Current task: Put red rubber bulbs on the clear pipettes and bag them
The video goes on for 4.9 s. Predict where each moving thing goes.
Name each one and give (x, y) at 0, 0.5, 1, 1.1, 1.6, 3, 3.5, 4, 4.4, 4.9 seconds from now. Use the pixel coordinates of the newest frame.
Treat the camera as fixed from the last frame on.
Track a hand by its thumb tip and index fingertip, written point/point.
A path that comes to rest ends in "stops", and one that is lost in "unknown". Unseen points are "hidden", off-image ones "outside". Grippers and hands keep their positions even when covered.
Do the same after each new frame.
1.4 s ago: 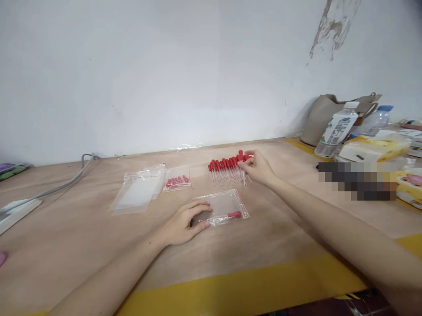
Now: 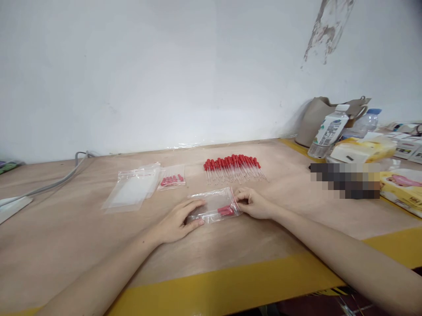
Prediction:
clear pipette with red bulb: hidden hidden (239, 160) (238, 160) (242, 183) (214, 206) stops
clear pipette with red bulb: hidden hidden hidden hidden hidden hidden hidden (243, 159) (245, 178) (233, 194)
left hand: (203, 221)/(209, 204) (202, 222)/(210, 208) (202, 222)/(210, 208) (202, 222)/(210, 208) (202, 221)/(209, 201) (203, 221)/(208, 205) (202, 222)/(204, 211) (203, 221)/(206, 207) (203, 221)/(207, 202) (203, 221)/(207, 201)
right hand: (233, 205)/(233, 209) (238, 166)/(239, 167) (237, 160)/(238, 164) (238, 161)/(239, 166) (239, 182)/(247, 173) (233, 194)/(231, 197) (240, 166)/(240, 165) (242, 162)/(244, 161) (239, 180)/(249, 166) (240, 192)/(240, 189)

